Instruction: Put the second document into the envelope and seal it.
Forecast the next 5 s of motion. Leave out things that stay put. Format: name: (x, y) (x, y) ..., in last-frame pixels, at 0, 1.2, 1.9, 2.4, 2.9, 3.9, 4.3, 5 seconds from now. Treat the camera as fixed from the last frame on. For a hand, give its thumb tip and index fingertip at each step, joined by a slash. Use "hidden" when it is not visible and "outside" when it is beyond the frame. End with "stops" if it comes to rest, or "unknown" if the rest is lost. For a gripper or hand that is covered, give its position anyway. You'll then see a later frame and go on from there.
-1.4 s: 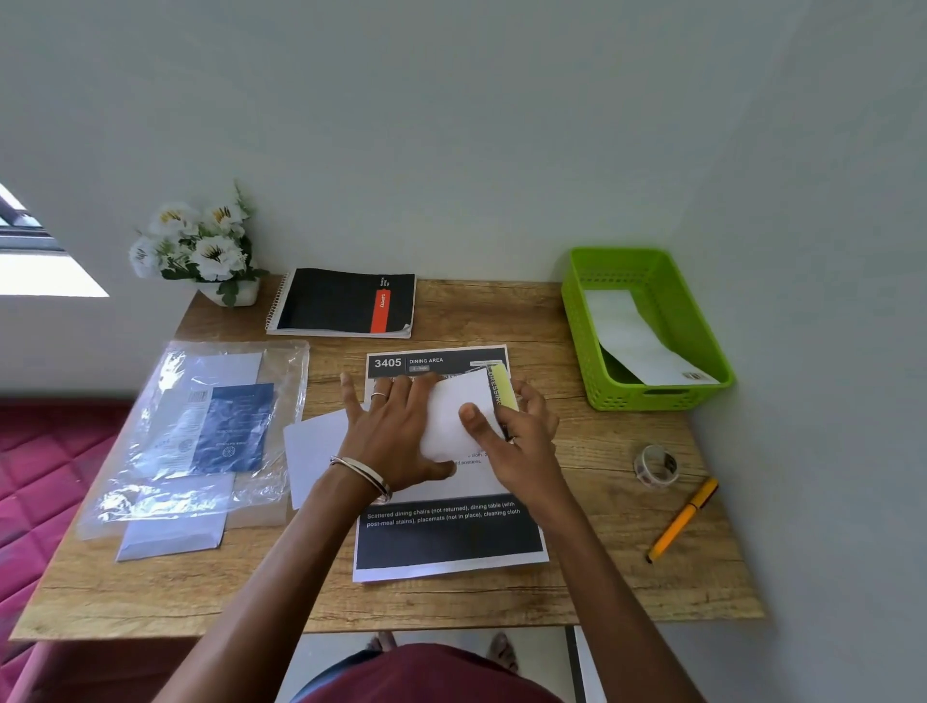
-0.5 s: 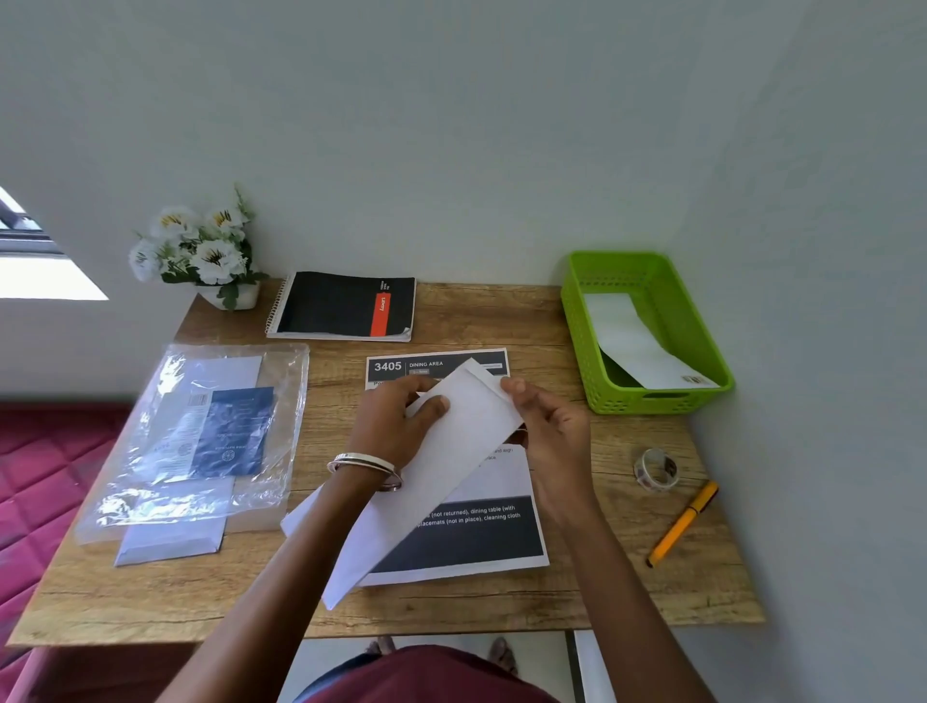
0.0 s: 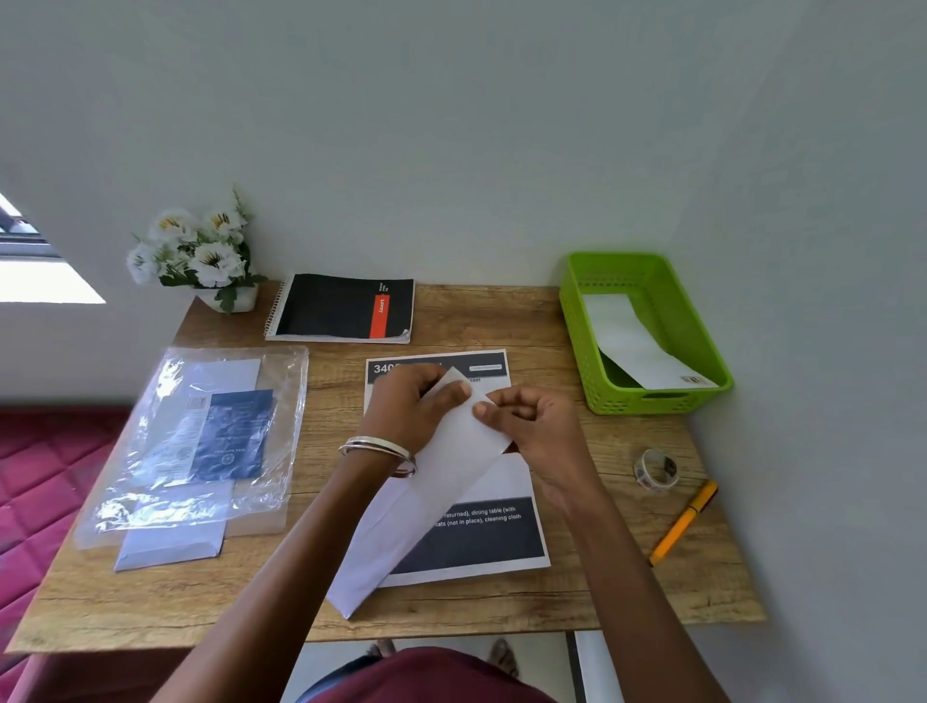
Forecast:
long white envelope: (420, 481) (444, 358) (460, 397) (454, 441) (452, 447) stops
small roll of stamp tape: (656, 470) (656, 470) (656, 470) (656, 470) (656, 470) (657, 465) (646, 461) (626, 463)
left hand: (465, 381)/(459, 396) (377, 308)/(391, 326) (364, 373)/(368, 371) (367, 421)/(356, 413) (432, 459)/(424, 422) (621, 470)/(623, 454) (617, 459)/(616, 442) (606, 456)/(604, 461)
right hand: (477, 406)/(481, 408) (512, 403)/(501, 374) (560, 440)/(557, 395) (537, 442)/(552, 428) (535, 448)/(548, 433) (665, 489)/(659, 472) (643, 480)/(647, 466) (627, 482)/(624, 469)

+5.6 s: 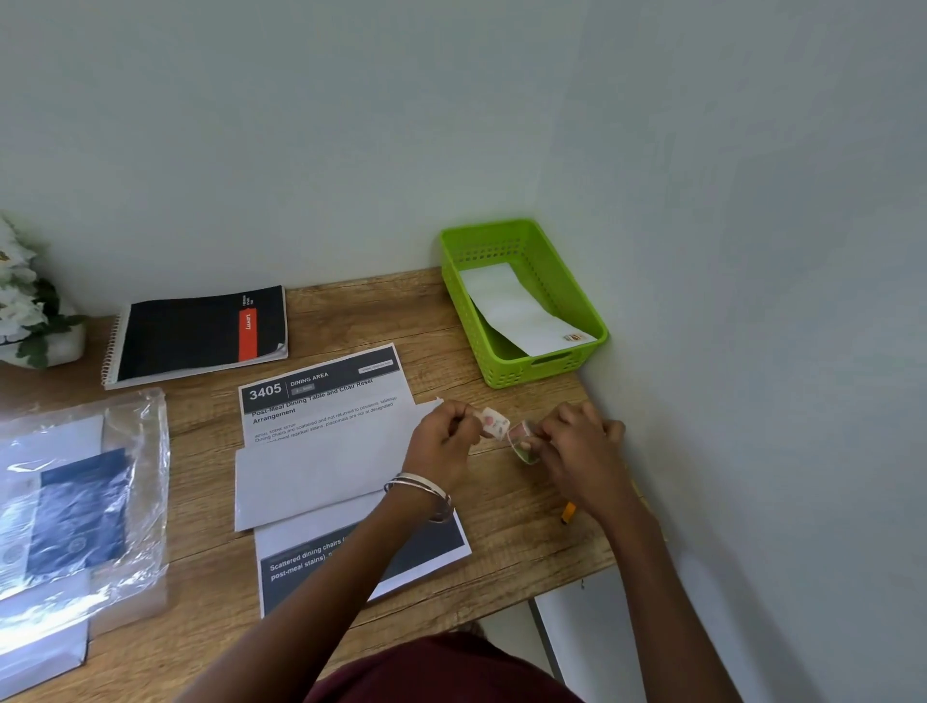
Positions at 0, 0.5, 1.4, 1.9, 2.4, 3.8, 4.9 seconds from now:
small roll of stamp tape: (526, 442) (537, 437) (554, 428) stops
small postage stamp sticker: (494, 423) (442, 405) (441, 416) (432, 412) stops
left hand: (474, 418)/(483, 425) (442, 404)/(447, 411) (410, 423)/(411, 415) (416, 418)/(410, 408) (420, 418)/(409, 407) (424, 418)/(422, 404) (426, 413)/(421, 403)
right hand: (524, 430)/(525, 423) (536, 430)/(542, 421) (445, 408)/(446, 396) (434, 408)/(442, 381) (433, 407)/(443, 377) (438, 405)/(459, 389) (428, 405)/(453, 392)

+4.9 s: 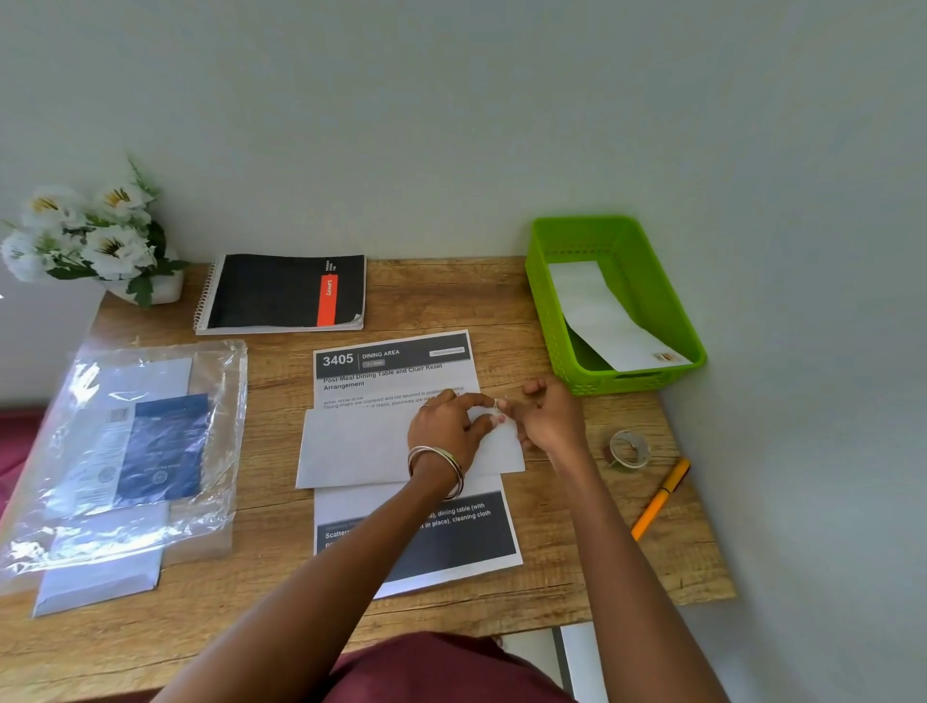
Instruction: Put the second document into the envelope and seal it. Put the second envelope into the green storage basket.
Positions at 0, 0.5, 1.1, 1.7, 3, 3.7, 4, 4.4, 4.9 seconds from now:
long white envelope: (408, 444) (408, 444) (408, 444) (408, 444) (499, 359) (641, 315) (626, 312) (631, 317) (625, 320)
small postage stamp sticker: (498, 413) (502, 410) (504, 409) (499, 408) (622, 377) (710, 330) (689, 338) (700, 358) (682, 355)
left hand: (494, 411)/(489, 398) (492, 412)/(489, 399) (496, 412)/(489, 399) (478, 414)/(485, 401) (382, 292)/(369, 277) (529, 306)/(531, 306) (495, 321)/(499, 318) (437, 334)/(439, 332) (382, 480)/(368, 423)
right hand: (496, 402)/(524, 393) (505, 413)/(527, 396) (500, 415)/(525, 397) (497, 419)/(516, 403) (603, 398)/(614, 380) (684, 335)/(692, 332) (658, 343)/(689, 342) (638, 340)/(642, 339) (511, 457)/(525, 461)

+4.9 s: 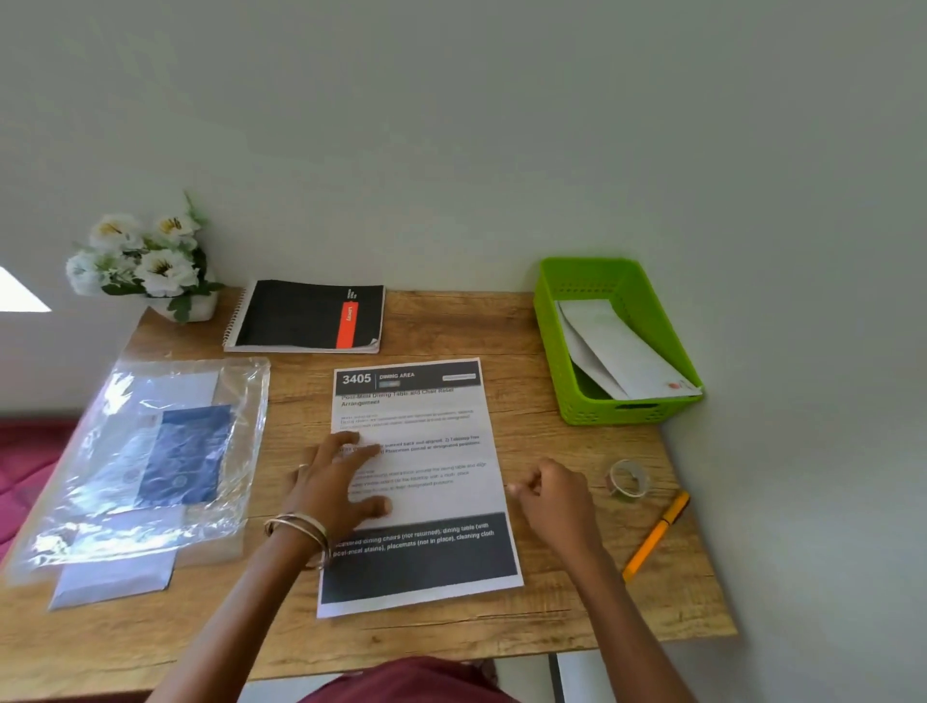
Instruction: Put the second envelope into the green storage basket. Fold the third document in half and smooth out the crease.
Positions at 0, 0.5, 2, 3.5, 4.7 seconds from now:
printed paper document: (416, 477) (433, 455) (431, 429) (438, 450) (437, 449)
left hand: (389, 496)/(378, 440) (402, 497)/(408, 445) (373, 485)/(389, 456) (372, 471)/(382, 402) (374, 433)/(357, 387)
right hand: (513, 480)/(527, 484) (514, 491)/(535, 463) (502, 493)/(508, 476) (510, 418)/(474, 410) (503, 415)/(514, 386)

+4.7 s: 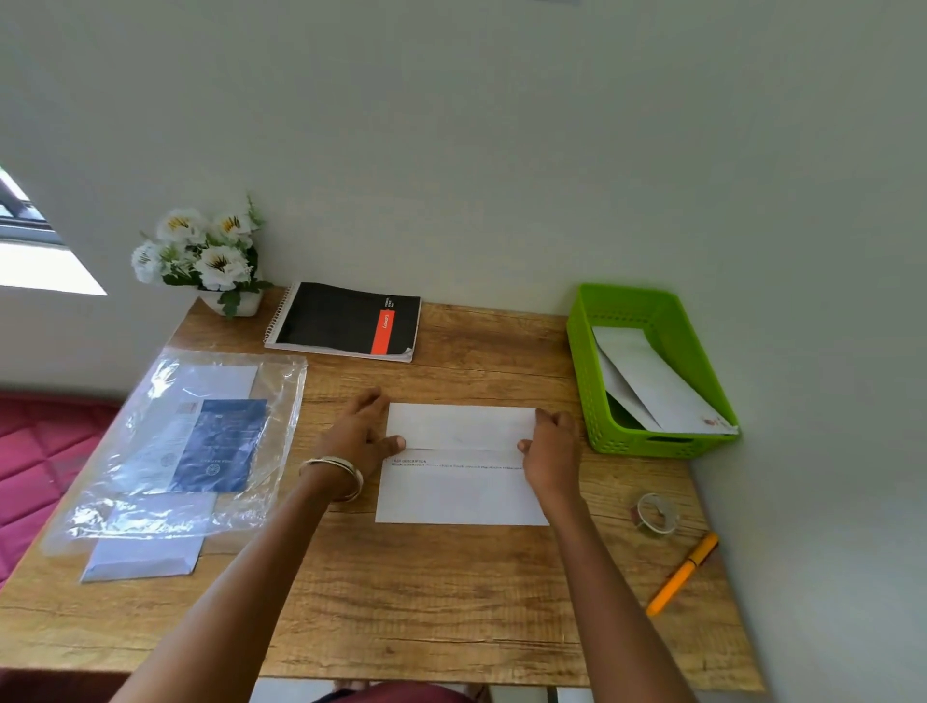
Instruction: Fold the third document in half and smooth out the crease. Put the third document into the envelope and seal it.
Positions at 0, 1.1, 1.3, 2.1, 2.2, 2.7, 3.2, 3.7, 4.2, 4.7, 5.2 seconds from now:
long white envelope: (175, 467) (175, 467) (175, 467) (175, 467) (175, 467) (175, 467) (175, 467) (175, 467) (175, 467) (151, 495) (88, 468)
printed paper document: (462, 462) (456, 471) (460, 471) (459, 474) (460, 475) (462, 476) stops
left hand: (402, 440)/(389, 393) (394, 442)/(399, 433) (371, 451)/(396, 455) (404, 480)/(405, 437) (404, 481)/(405, 438) (410, 468)/(407, 434) (199, 452)/(195, 445) (184, 548)/(71, 531) (170, 563)/(74, 528) (116, 573)/(93, 489) outside
right hand: (530, 435)/(543, 407) (528, 459)/(536, 443) (548, 477)/(531, 467) (450, 479)/(458, 438) (498, 483)/(509, 444) (532, 491)/(550, 462) (376, 480)/(375, 458) (248, 542)/(253, 498) (246, 536)/(254, 497) (235, 529)/(255, 500) (237, 532)/(253, 503)

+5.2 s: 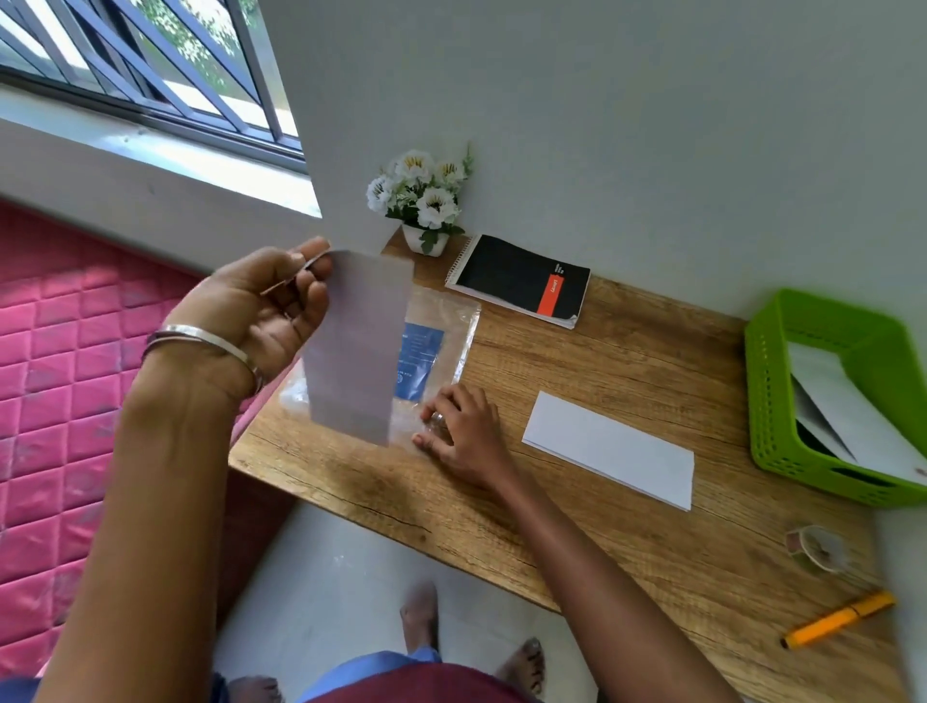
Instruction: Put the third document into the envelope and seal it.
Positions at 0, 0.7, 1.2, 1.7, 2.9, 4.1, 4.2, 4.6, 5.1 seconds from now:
long white envelope: (356, 345) (509, 299) (596, 394) (559, 357) (533, 389) (506, 374) stops
printed paper document: (610, 449) (610, 449) (610, 449) (610, 449) (610, 449) (601, 448) (601, 448) (603, 452) (765, 401)
left hand: (307, 264)/(325, 247) (575, 355)/(584, 314) (618, 457)/(664, 330) (604, 409)/(668, 302) (581, 439)/(609, 361) (563, 424)/(573, 340) (562, 424)/(572, 339) (558, 424)/(569, 342) (568, 419)/(569, 335)
right hand: (415, 433)/(426, 414) (647, 338)/(588, 327) (660, 406)/(658, 383) (686, 382)/(676, 360) (621, 406)/(623, 401) (635, 466)/(691, 448) (634, 465)/(687, 447) (663, 471)/(687, 467) (860, 412)/(855, 385)

